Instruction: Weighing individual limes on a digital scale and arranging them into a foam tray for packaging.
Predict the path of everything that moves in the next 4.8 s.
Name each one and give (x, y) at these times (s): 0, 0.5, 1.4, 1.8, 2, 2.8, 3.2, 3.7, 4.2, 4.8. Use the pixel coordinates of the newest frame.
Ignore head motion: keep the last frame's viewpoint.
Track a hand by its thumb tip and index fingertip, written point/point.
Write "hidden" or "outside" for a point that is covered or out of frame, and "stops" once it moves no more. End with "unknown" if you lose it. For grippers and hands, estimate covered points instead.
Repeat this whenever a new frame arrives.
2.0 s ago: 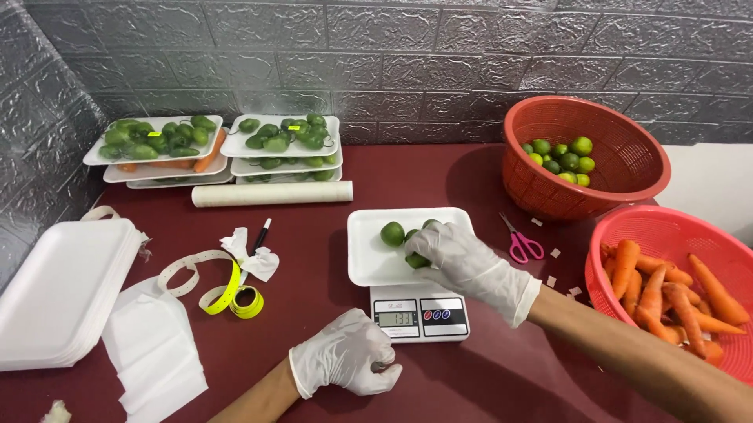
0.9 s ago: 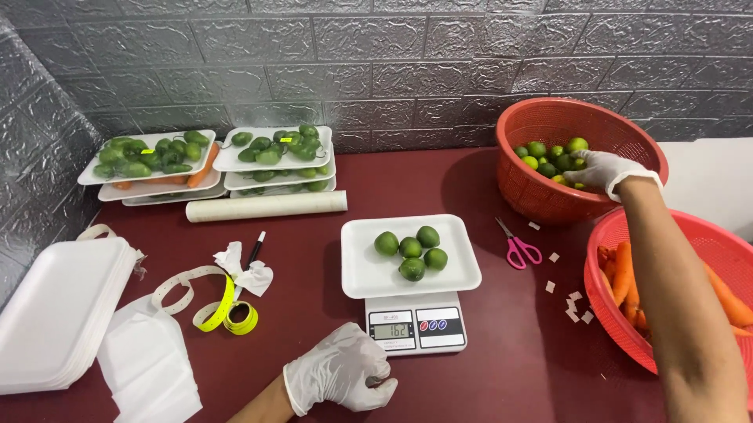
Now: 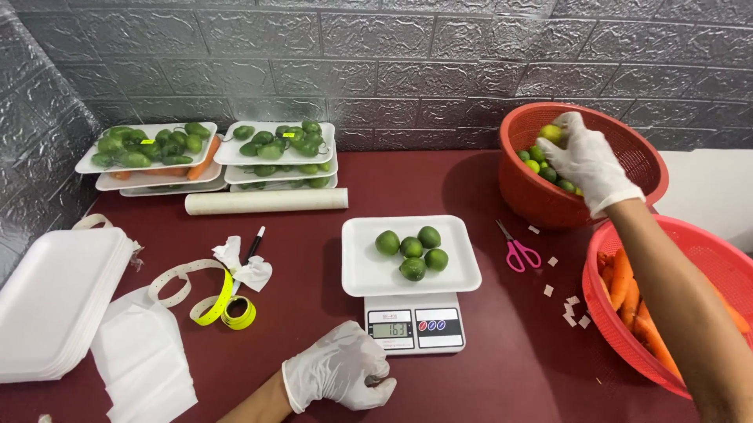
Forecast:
yellow-green lime: (551, 134) (392, 255) (389, 262) stops
large yellow lime: hidden hidden hidden hidden hidden hidden (568, 155) (561, 156) (561, 134) (453, 227)
right hand: (537, 146)/(552, 131) (399, 263)/(388, 245) (447, 176)/(443, 155) (553, 184)/(557, 165) (560, 193)/(560, 174) (562, 165)/(575, 183) (555, 161)/(563, 161) (545, 172)/(561, 150) (546, 146)/(567, 117) (450, 238)/(457, 213)

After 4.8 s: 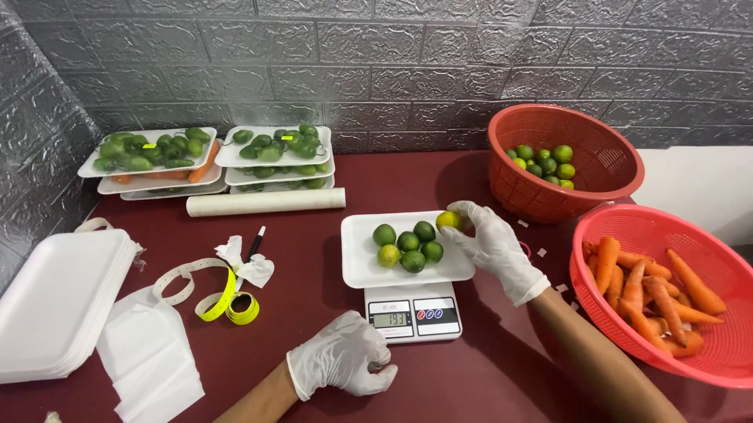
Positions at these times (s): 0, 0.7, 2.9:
large yellow lime: (448, 222) (442, 229) (406, 213)
left hand: (387, 368)/(354, 369) (392, 368)/(358, 369) (393, 399)/(361, 402)
right hand: (445, 232)/(451, 208) (441, 229)/(448, 222) (402, 218)/(397, 209)

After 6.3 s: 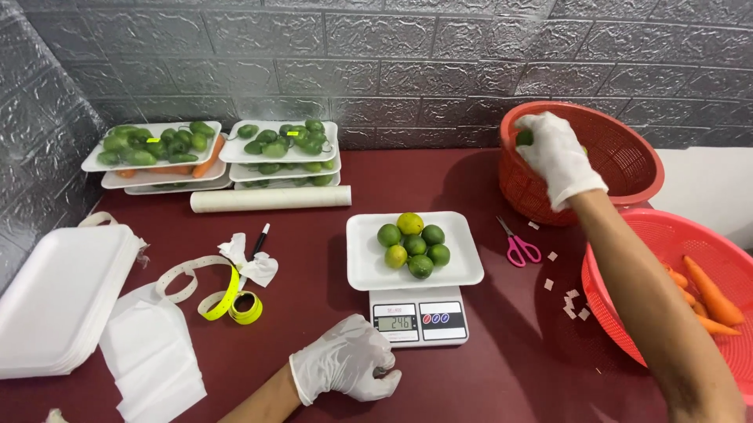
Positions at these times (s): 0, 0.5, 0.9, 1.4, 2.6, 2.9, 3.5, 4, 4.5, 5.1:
dark green lime: (525, 137) (390, 233) (373, 247) stops
light green lime: hidden hidden hidden hidden hidden hidden (531, 146) (473, 203) (488, 194) (457, 244)
right hand: (514, 150)/(516, 133) (400, 247)/(385, 228) (380, 257)/(366, 249) (380, 234)/(368, 219) (542, 171)/(546, 180) (542, 180)/(556, 180) (533, 161)/(525, 136) (473, 217)/(469, 192) (488, 208)/(477, 186) (462, 253)/(455, 236)

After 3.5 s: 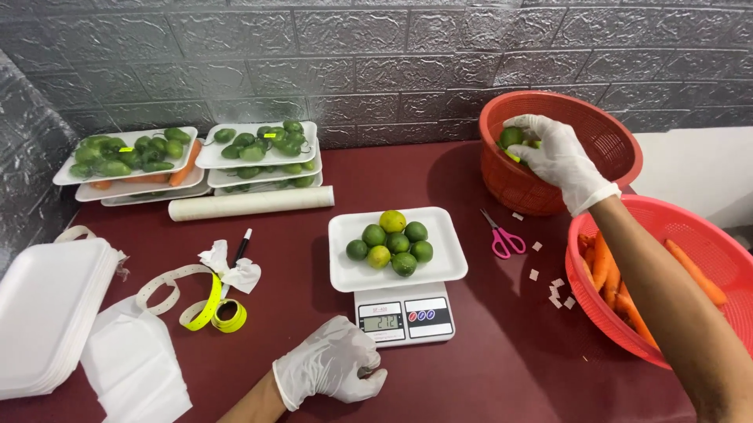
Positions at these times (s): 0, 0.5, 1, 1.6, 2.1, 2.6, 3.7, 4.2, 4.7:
white foam tray: (397, 248) (397, 248) (397, 248) (397, 248) (397, 248) (397, 248) (393, 255) (378, 266) (376, 264)
green lime: (374, 236) (374, 236) (374, 236) (374, 236) (374, 236) (374, 236) (371, 240) (355, 252) (353, 250)
small green lime: (398, 242) (398, 242) (398, 242) (398, 242) (398, 242) (398, 242) (395, 249) (380, 260) (378, 258)
dark green lime: (415, 231) (415, 231) (415, 231) (415, 231) (415, 231) (415, 231) (413, 238) (398, 249) (398, 247)
green lime: (421, 250) (421, 250) (421, 250) (421, 250) (421, 250) (421, 250) (417, 257) (404, 270) (402, 267)
green lime: (404, 263) (404, 263) (404, 263) (404, 263) (404, 263) (404, 263) (399, 271) (384, 284) (383, 281)
yellow-green lime: (378, 256) (378, 256) (378, 256) (378, 256) (378, 256) (378, 256) (374, 261) (358, 275) (356, 272)
large yellow lime: (392, 221) (392, 221) (392, 221) (392, 221) (392, 221) (392, 221) (390, 226) (376, 238) (373, 235)
dark green lime: (356, 249) (356, 249) (356, 249) (356, 249) (356, 249) (356, 249) (352, 254) (336, 267) (334, 266)
light green lime: (511, 137) (454, 199) (468, 188) (441, 240) (441, 242) (441, 242) (436, 249) (423, 260) (422, 257)
left hand: (379, 369)/(346, 372) (380, 370)/(348, 374) (381, 368)/(348, 370) (381, 369)/(348, 372) (383, 366)/(352, 373) (377, 331)/(353, 350) (329, 261)/(334, 246) (317, 251)/(337, 247) (317, 256)/(333, 250)
right hand: (513, 153)/(505, 128) (455, 213)/(450, 187) (469, 203)/(457, 181) (447, 249)/(439, 232) (453, 207)/(448, 185) (469, 197)/(463, 178) (451, 248)/(450, 236) (438, 256)/(436, 245) (435, 252)/(433, 241)

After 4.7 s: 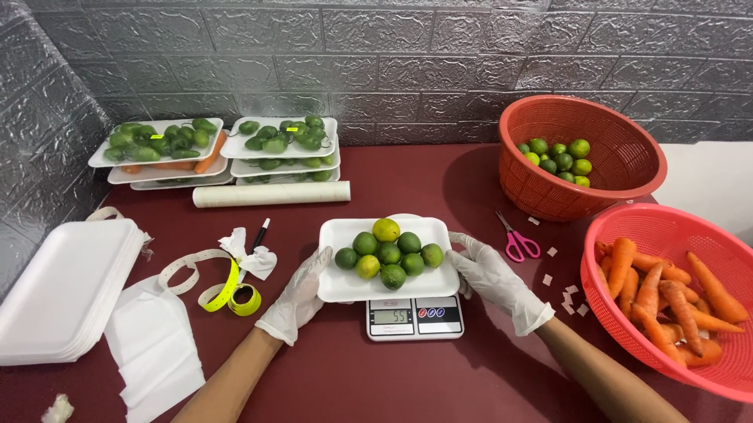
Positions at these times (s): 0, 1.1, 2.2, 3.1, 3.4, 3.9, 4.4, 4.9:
white foam tray: (387, 258) (377, 254) (387, 264) (418, 273) (420, 280) (417, 289) stops
white digital kitchen scale: (412, 289) (406, 293) (446, 171) stops
green lime: (365, 243) (352, 238) (363, 245) (397, 261) (401, 272) (406, 291) stops
small green lime: (389, 253) (377, 248) (387, 257) (421, 260) (423, 264) (423, 275) stops
dark green lime: (409, 243) (397, 236) (407, 246) (434, 243) (429, 240) (422, 248) (424, 227) (424, 227)
green lime: (413, 263) (402, 259) (411, 270) (445, 262) stops
green lime: (393, 276) (381, 272) (390, 282) (435, 280) (443, 281) stops
yellow-green lime: (367, 266) (354, 261) (364, 271) (410, 281) (422, 287) (431, 299) stops
large yellow lime: (386, 230) (374, 224) (386, 233) (408, 242) (405, 248) (401, 265) stops
dark green lime: (346, 257) (332, 253) (342, 260) (388, 280) (403, 294) (416, 311) (426, 312) (426, 312)
light green lime: (433, 255) (423, 250) (433, 261) (456, 247) (452, 243) (440, 243) (438, 241) (416, 228)
left hand: (329, 248)/(345, 243) (319, 250)/(335, 241) (333, 255)/(345, 248) (360, 274)/(385, 277) (372, 302)/(390, 321) (386, 331)/(377, 355) (397, 312)/(389, 255) (403, 317)/(390, 256)
right hand: (446, 250)/(445, 240) (421, 342)/(402, 311) (458, 212)/(450, 196) (457, 232)/(450, 234) (446, 233)/(440, 227) (449, 227)/(438, 222) (430, 326)/(437, 238) (447, 299)/(447, 227)

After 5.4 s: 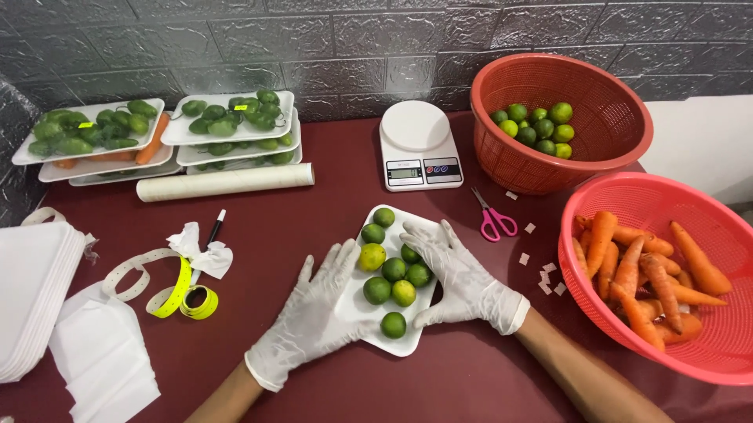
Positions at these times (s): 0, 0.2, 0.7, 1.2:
dark green lime: (393, 324) (390, 321) (385, 303) (382, 304)
left hand: (380, 322)/(352, 247) (396, 326)/(365, 248) (379, 315)/(365, 246) (379, 314)/(371, 241)

